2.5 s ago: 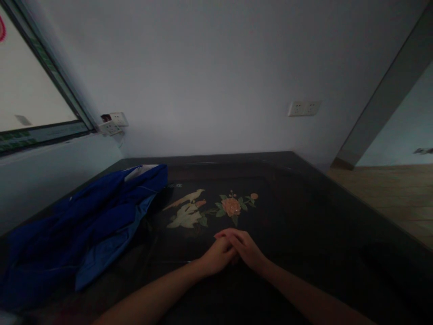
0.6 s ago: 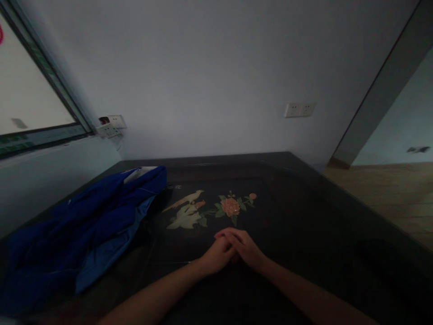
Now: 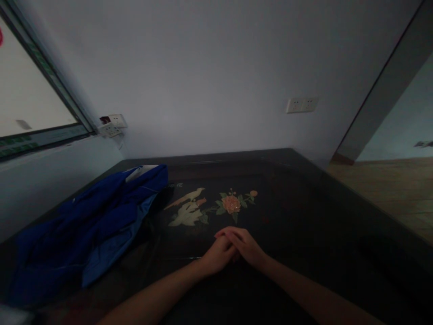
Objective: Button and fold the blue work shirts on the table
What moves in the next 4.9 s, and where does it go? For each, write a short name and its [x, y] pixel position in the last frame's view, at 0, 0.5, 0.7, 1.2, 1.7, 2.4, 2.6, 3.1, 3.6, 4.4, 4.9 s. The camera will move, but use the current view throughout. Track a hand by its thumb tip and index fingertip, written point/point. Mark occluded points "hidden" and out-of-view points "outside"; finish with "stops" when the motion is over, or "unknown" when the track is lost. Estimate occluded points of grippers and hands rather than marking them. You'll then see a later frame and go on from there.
royal blue work shirt with reflective stripes: [89, 218] [89, 218] [89, 218] [89, 218] [89, 218] [89, 218] [89, 218] [89, 218] [87, 217] [82, 167] [246, 96]
right hand: [225, 231]/[215, 236] [225, 232]/[215, 237] [225, 232]/[215, 236] [224, 231]/[215, 237] [224, 231]/[216, 236] [222, 232]/[214, 236] [222, 233]/[214, 234] [172, 212]/[170, 212] [132, 174]/[123, 164] [139, 108]/[143, 115] unknown

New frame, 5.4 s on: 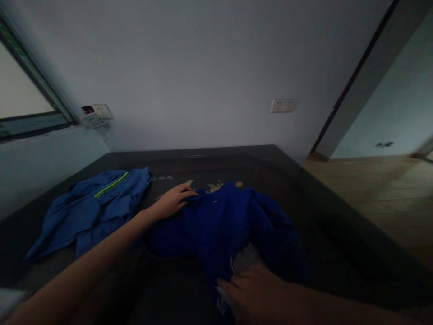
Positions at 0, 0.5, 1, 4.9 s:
royal blue work shirt with reflective stripes: [230, 230] [222, 232] [221, 234] [153, 145]
left hand: [188, 198]/[198, 193] [165, 186]/[165, 184] [165, 201]/[167, 213] unknown
right hand: [234, 320]/[220, 284] [235, 181]/[234, 184] [238, 200]/[240, 201] unknown

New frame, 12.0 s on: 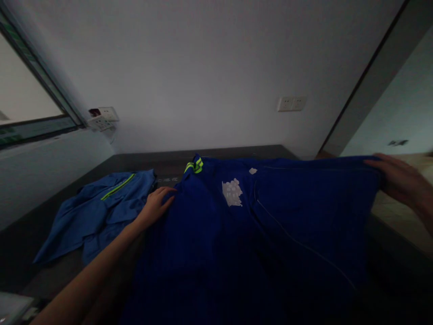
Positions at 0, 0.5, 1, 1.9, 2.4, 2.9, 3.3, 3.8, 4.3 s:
royal blue work shirt with reflective stripes: [237, 239] [222, 238] [229, 245] [225, 241] [221, 255] [222, 243] [222, 238] [221, 241] [218, 242]
left hand: [174, 196]/[177, 192] [229, 301]/[239, 273] [195, 268]/[187, 278] unknown
right hand: [363, 161]/[354, 161] [283, 234]/[264, 213] [299, 272]/[285, 249] outside [305, 313]/[274, 297] outside [221, 194]/[226, 197] [227, 213]/[229, 217] [218, 200]/[220, 193]

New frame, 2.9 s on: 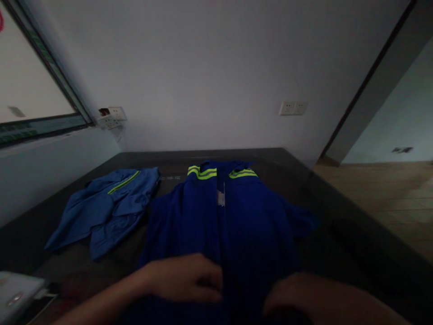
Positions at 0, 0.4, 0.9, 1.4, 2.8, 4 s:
left hand: [218, 301]/[218, 300] [218, 201]/[211, 200] [213, 214]/[211, 215] [218, 189]/[218, 186] stops
right hand: outside/[263, 320] [222, 192]/[226, 196] [227, 210]/[229, 214] [219, 198]/[221, 191] [226, 183]/[226, 182] [224, 187]/[224, 186]

